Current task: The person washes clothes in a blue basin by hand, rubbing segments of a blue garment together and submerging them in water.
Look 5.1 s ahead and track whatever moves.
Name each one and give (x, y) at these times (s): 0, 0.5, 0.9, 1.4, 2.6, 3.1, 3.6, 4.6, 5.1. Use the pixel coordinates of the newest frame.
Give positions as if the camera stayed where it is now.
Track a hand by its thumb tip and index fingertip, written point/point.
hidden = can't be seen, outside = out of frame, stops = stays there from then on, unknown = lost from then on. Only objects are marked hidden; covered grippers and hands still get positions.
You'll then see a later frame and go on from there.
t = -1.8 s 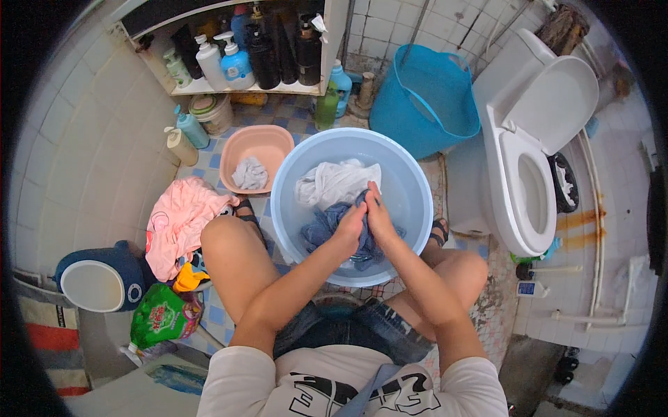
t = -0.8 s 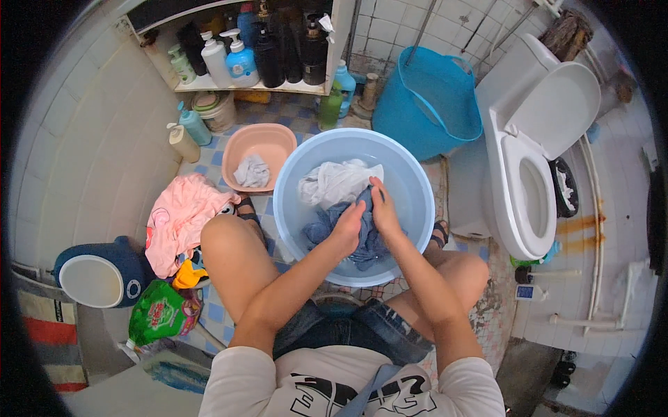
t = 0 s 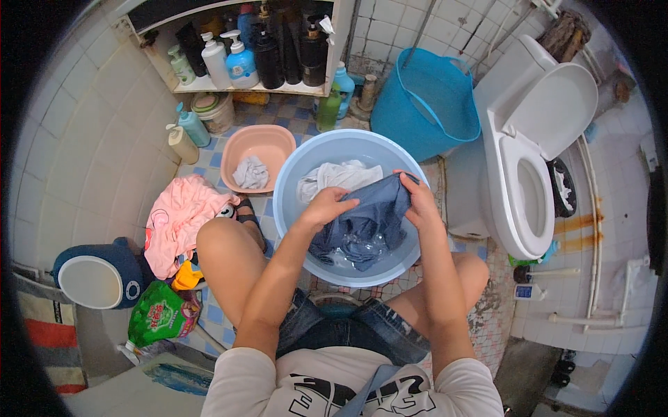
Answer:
blue garment: (361, 221) (353, 231) (350, 231) (357, 229) (351, 227) (351, 231) (348, 231) (365, 225) (355, 231)
left hand: (357, 199)/(357, 197) (346, 191)/(352, 190) (340, 196)/(346, 191) (346, 199)/(346, 187) (341, 196)/(342, 194) (364, 206)/(368, 202) (368, 211)/(372, 211) (357, 195)/(363, 196) (353, 201)/(362, 199)
right hand: (403, 174)/(396, 173) (354, 209)/(356, 202) (350, 214)/(347, 197) (375, 208)/(371, 193) (367, 211)/(369, 205) (372, 194)/(376, 178) (371, 202)/(373, 188) (392, 186)/(386, 175) (366, 199)/(367, 182)

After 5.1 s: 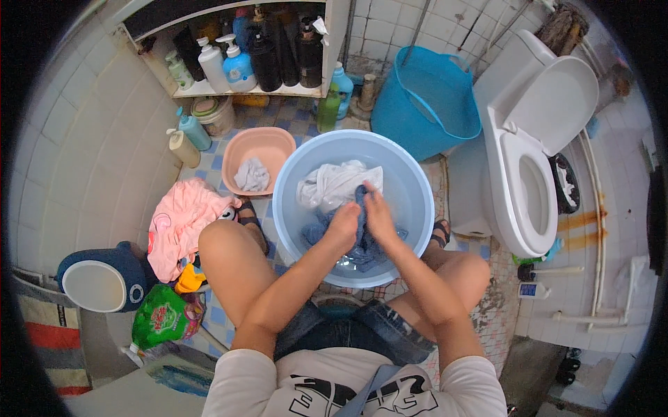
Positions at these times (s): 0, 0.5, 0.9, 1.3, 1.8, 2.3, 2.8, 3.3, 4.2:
blue garment: (354, 231) (360, 229) (356, 234) (345, 216) (357, 220) (353, 235) stops
left hand: (351, 202)/(361, 199) (348, 217)/(347, 192) (357, 212)/(353, 200) (316, 175)/(317, 173) (341, 183)/(345, 181) (352, 196)/(361, 198) (347, 194)/(358, 194) (332, 184)/(349, 182) (347, 190)/(350, 181)
right hand: (365, 199)/(365, 182) (370, 196)/(373, 191) (357, 216)/(363, 185) (376, 197)/(373, 199) (378, 189)/(379, 189) (357, 203)/(356, 189) (352, 211)/(354, 194) (337, 222)/(340, 195) (357, 198)/(354, 182)

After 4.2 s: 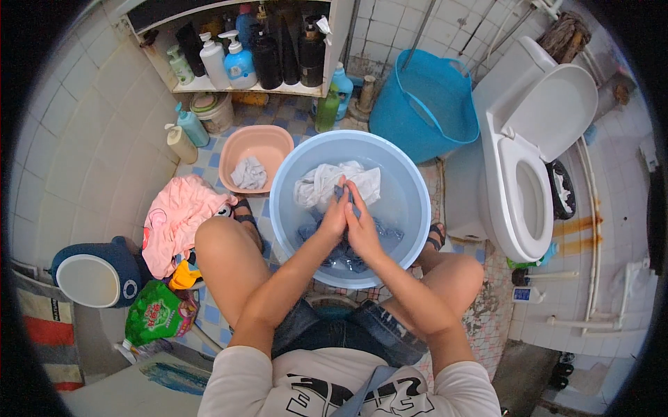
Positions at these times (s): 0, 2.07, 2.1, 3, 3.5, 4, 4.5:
blue garment: (349, 234) (352, 220) (349, 219) (352, 222) (356, 222) (355, 225) (351, 229)
left hand: (347, 190)/(349, 181) (332, 177)/(331, 177) (326, 174)/(326, 175) (346, 185)/(347, 178) (358, 194)/(362, 181) (361, 211)/(362, 195) (352, 188)/(352, 176)
right hand: (357, 199)/(355, 183) (381, 181)/(377, 182) (375, 186)/(374, 187) (382, 184)/(367, 188) (377, 195)/(373, 190) (388, 180)/(390, 183) (363, 194)/(365, 186)

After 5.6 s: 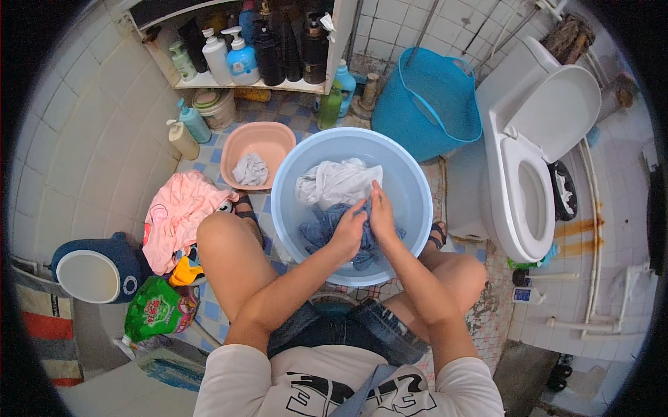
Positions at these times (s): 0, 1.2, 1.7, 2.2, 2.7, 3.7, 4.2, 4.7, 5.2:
left hand: (360, 211)/(360, 198) (355, 200)/(363, 195) (357, 205)/(364, 198) (354, 208)/(361, 203) (350, 206)/(359, 204) (352, 203)/(360, 198) (351, 204)/(358, 199) (348, 203)/(354, 196) (338, 202)/(348, 199)
right hand: (368, 192)/(366, 183) (365, 197)/(364, 185) (374, 191)/(373, 179) (367, 194)/(363, 185) (361, 198)/(356, 189) (361, 207)/(360, 191) (354, 212)/(349, 195) (348, 217)/(343, 198) (343, 219)/(339, 197)

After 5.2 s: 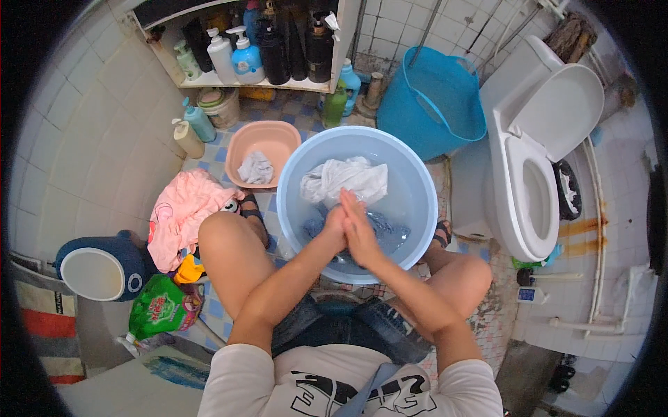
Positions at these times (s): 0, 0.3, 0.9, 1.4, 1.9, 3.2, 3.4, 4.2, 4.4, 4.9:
blue garment: (355, 234) (368, 225) (366, 220) (355, 230) (356, 233) (360, 230) (365, 227) (352, 224) (350, 229) (349, 231)
left hand: (345, 200)/(355, 197) (358, 196)/(371, 194) (365, 195)/(361, 195) (357, 193)/(362, 186) (363, 202)/(367, 204) (351, 220)/(352, 202) (353, 220)/(351, 205) (356, 185)/(359, 182) (371, 200)/(371, 188) (374, 203)/(378, 199)
right hand: (350, 217)/(346, 194) (399, 177)/(389, 172) (388, 191)/(383, 180) (362, 198)/(357, 185) (373, 197)/(371, 188) (384, 214)/(384, 204) (393, 212)/(398, 201) (369, 201)/(370, 186) (375, 194)/(378, 178) (380, 192)/(381, 181)

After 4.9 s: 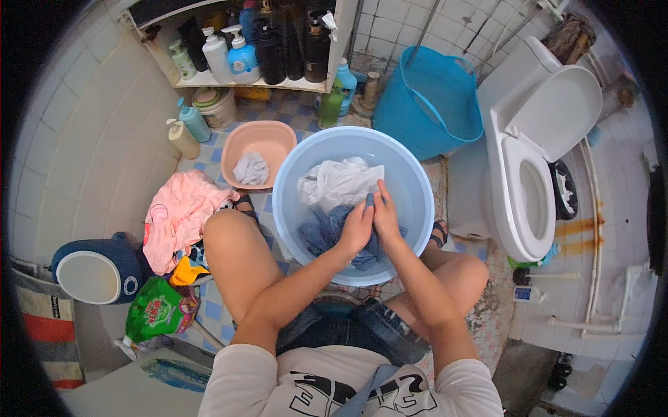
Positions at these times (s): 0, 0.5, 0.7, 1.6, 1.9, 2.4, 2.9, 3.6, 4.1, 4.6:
blue garment: (343, 232) (350, 234) (348, 236) (348, 235) (355, 221) (351, 225) (352, 231) stops
left hand: (368, 204)/(372, 200) (354, 201)/(359, 196) (346, 196)/(354, 193) (350, 198)/(361, 201) (334, 174)/(339, 173) (351, 183)/(351, 182) (341, 186)/(349, 188) (365, 202)/(368, 201) (355, 196)/(363, 193) (345, 192)/(354, 189)
right hand: (374, 193)/(375, 182) (364, 198)/(365, 184) (352, 205)/(349, 187) (363, 195)/(359, 182) (376, 191)/(376, 194) (365, 198)/(368, 188) (346, 212)/(348, 191) (374, 189)/(370, 179) (362, 198)/(362, 183) (347, 208)/(349, 186)

